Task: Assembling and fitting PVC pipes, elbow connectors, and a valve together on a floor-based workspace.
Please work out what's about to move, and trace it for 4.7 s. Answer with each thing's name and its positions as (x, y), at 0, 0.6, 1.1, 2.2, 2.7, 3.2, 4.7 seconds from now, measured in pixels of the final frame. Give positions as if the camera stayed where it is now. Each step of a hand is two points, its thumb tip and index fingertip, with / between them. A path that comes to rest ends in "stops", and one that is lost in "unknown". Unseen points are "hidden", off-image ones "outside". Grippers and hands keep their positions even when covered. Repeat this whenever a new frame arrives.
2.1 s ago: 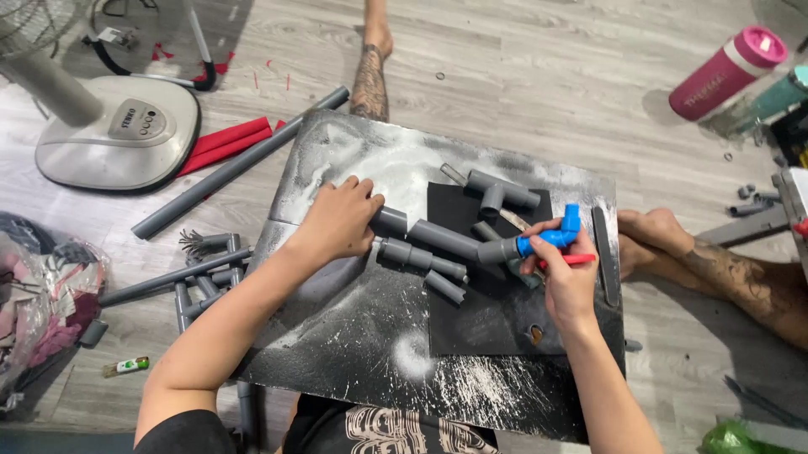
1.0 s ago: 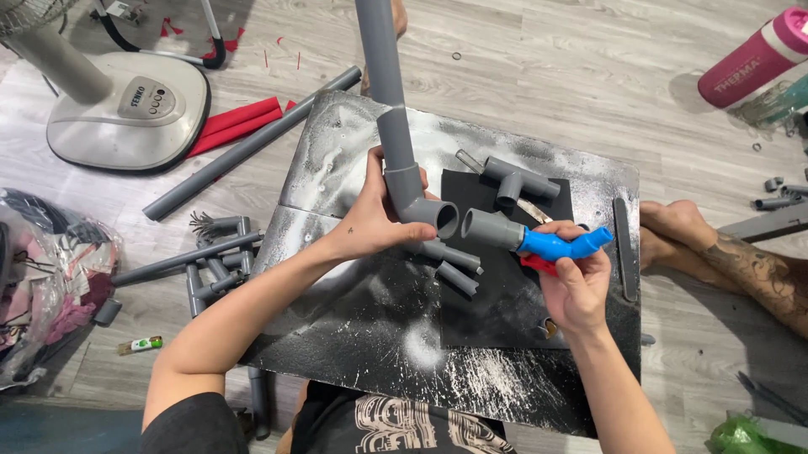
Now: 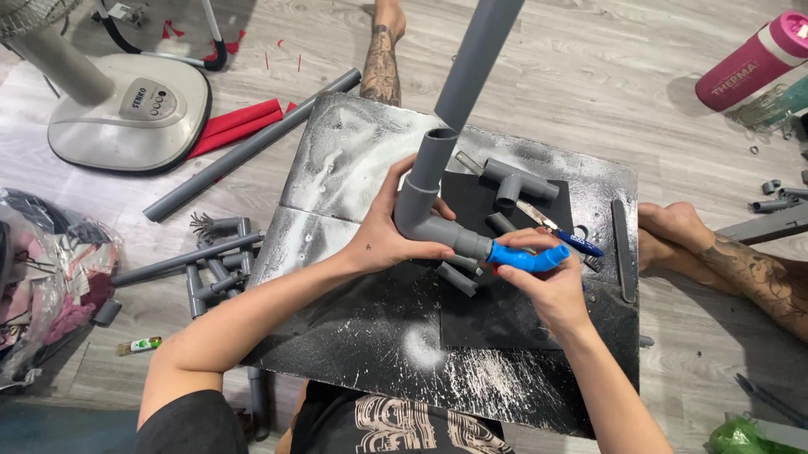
notched gray PVC pipe with elbow: (434, 151) (441, 168) (439, 171) (438, 173) (420, 141) (445, 167) (443, 158)
blue valve with red handle and gray adapter: (518, 259) (521, 266) (518, 266) (518, 269) (508, 242) (536, 251) (541, 253)
left hand: (453, 256)/(430, 155) (458, 269)/(448, 194) (456, 269)/(444, 196) (464, 271)/(446, 200) (452, 243)/(425, 168) (459, 247)/(450, 197) (461, 261)/(440, 184)
right hand: (498, 273)/(510, 243) (492, 280)/(494, 243) (491, 277)/(488, 244) (489, 283)/(487, 246) (508, 264)/(515, 225) (484, 263)/(501, 238) (508, 247)/(504, 237)

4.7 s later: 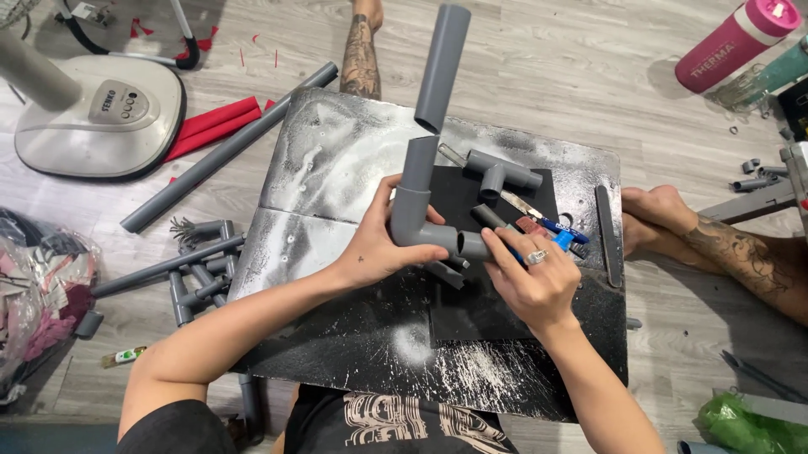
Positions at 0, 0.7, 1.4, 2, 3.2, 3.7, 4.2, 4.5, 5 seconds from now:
notched gray PVC pipe with elbow: (422, 154) (426, 176) (387, 138) (408, 144) (373, 192) (377, 189) (378, 184) (377, 201) (384, 204)
blue valve with red handle and gray adapter: (524, 246) (523, 256) (497, 221) (502, 240) (487, 263) (487, 262) (486, 261) (487, 265) (487, 259)
left hand: (444, 258)/(420, 179) (451, 274)/(426, 198) (431, 233)/(393, 157) (419, 235)/(410, 164) (383, 299)/(457, 265) (384, 292)/(438, 273) (385, 291)/(435, 274) (391, 311)/(439, 288) (403, 310)/(458, 258)
right hand: (491, 241)/(486, 231) (477, 251)/(469, 240) (487, 239)/(549, 188) (482, 249)/(498, 217) (469, 275)/(473, 244) (468, 275)/(471, 244) (465, 278)/(473, 245) (468, 275)/(472, 247) (472, 268)/(472, 242)

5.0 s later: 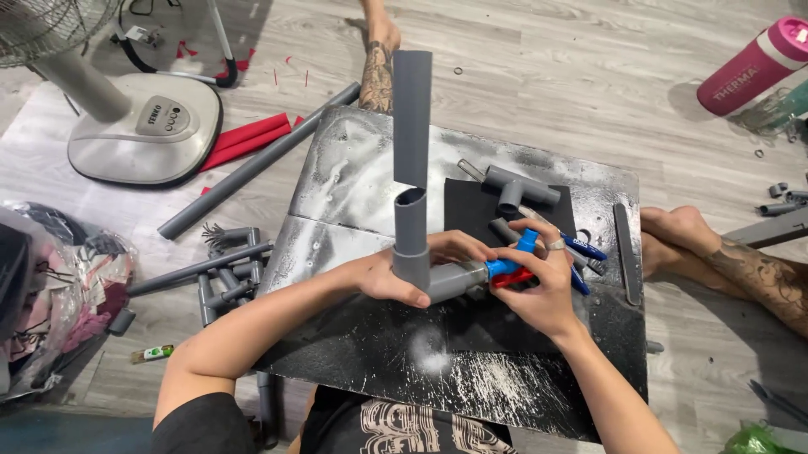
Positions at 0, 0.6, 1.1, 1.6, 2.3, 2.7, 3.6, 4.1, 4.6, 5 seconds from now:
notched gray PVC pipe with elbow: (410, 208) (424, 174) (422, 164) (435, 170) (426, 157) (434, 162) (424, 155) (410, 157) (425, 156) (417, 148)
blue valve with red handle and gray adapter: (506, 266) (519, 250) (516, 255) (509, 275) (503, 259) (513, 263) (504, 262) (509, 241) (512, 257) (503, 245)
left hand: (426, 307)/(479, 261) (457, 251)/(445, 194) (460, 260)/(436, 190) (458, 270)/(447, 194) (451, 246)/(436, 185) (458, 261)/(447, 186) (448, 249)/(437, 180) (451, 247)/(423, 178) (455, 255)/(439, 177) (450, 242)/(430, 172)
right hand: (491, 275)/(492, 249) (503, 254)/(510, 230) (500, 263)/(504, 247) (497, 277)/(507, 259) (487, 296)/(505, 246) (533, 254)/(511, 230) (520, 279)/(527, 254) (559, 231)/(560, 208) (526, 260)/(519, 271) (562, 244)/(541, 216)

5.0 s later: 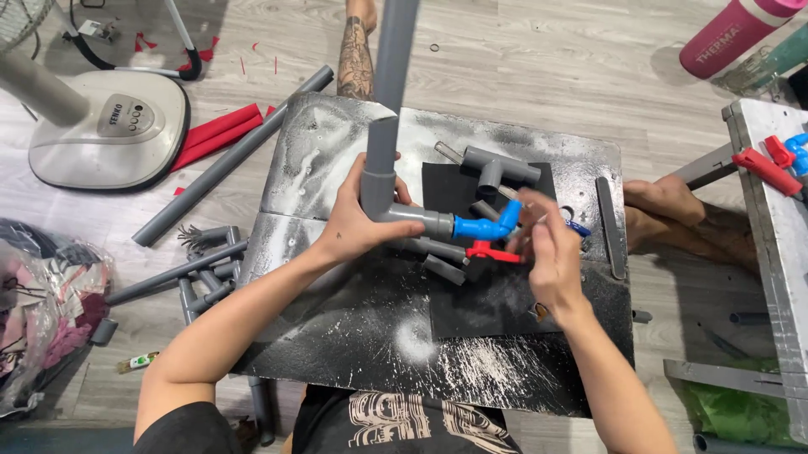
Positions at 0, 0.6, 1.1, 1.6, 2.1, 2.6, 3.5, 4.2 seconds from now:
notched gray PVC pipe with elbow: (383, 135) (399, 143) (394, 159) (390, 138) (394, 144) (381, 137) (383, 139) (380, 144)
blue valve with red handle and gray adapter: (481, 230) (483, 251) (489, 229) (487, 238) (483, 242) (481, 224) (484, 226) (501, 240)
right hand: (540, 224)/(518, 197) (494, 259)/(507, 238) (509, 210)/(510, 264) (486, 251)/(498, 213) (509, 224)/(493, 248) (494, 240)/(500, 190) (501, 242)/(493, 200) (523, 257)/(497, 219)

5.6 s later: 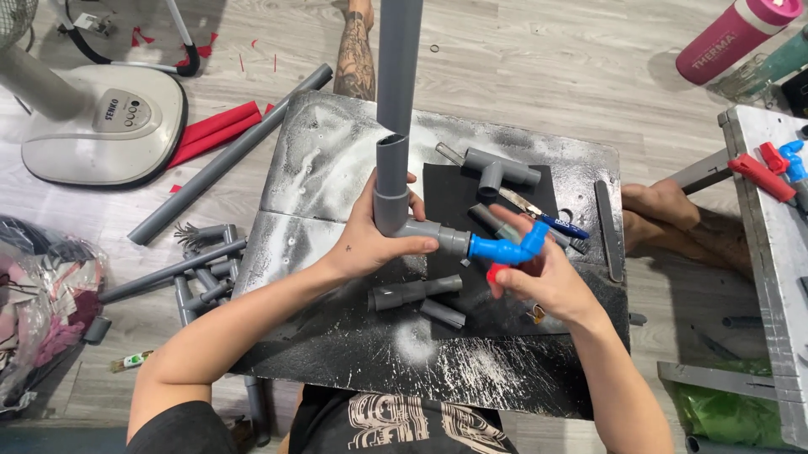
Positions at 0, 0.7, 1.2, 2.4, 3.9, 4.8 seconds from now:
notched gray PVC pipe with elbow: (393, 154) (389, 170) (382, 172) (376, 156) (417, 167) (401, 155)
blue valve with red handle and gray adapter: (499, 252) (495, 232) (501, 238) (491, 238) (482, 281) (493, 250)
left hand: (438, 247)/(415, 180) (444, 247)/(411, 187) (431, 253)/(415, 189) (433, 244)/(403, 178) (436, 252)/(423, 212) (437, 247)/(415, 197)
right hand: (493, 280)/(494, 206) (489, 249)/(488, 239) (496, 258)/(495, 268) (478, 260)/(480, 266) (485, 259)/(466, 253) (486, 258)/(517, 197)

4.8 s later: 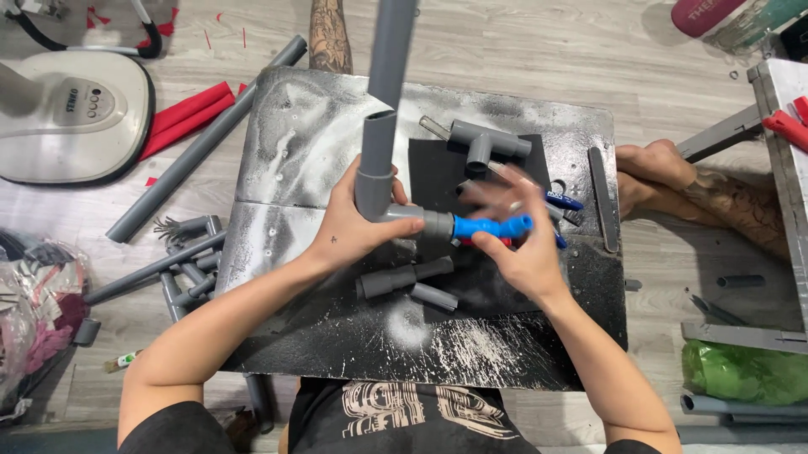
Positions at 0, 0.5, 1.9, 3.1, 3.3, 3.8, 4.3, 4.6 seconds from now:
notched gray PVC pipe with elbow: (377, 134) (398, 163) (434, 191) (388, 141) (382, 136) (396, 145) (401, 149) (387, 136)
blue valve with red handle and gray adapter: (481, 228) (497, 237) (504, 258) (509, 233) (507, 225) (500, 229) (496, 231) (485, 221)
left hand: (422, 229)/(396, 178) (441, 253)/(409, 209) (453, 285)/(439, 230) (427, 234)/(404, 180) (432, 243)/(407, 177) (433, 248)/(411, 182) (433, 252)/(420, 179) (430, 240)/(411, 162)
right hand: (474, 237)/(504, 171) (445, 243)/(438, 213) (461, 280)/(459, 253) (476, 220)/(457, 203) (457, 241)/(470, 208) (456, 226)/(439, 217) (449, 237)/(447, 217) (452, 232)/(458, 211)

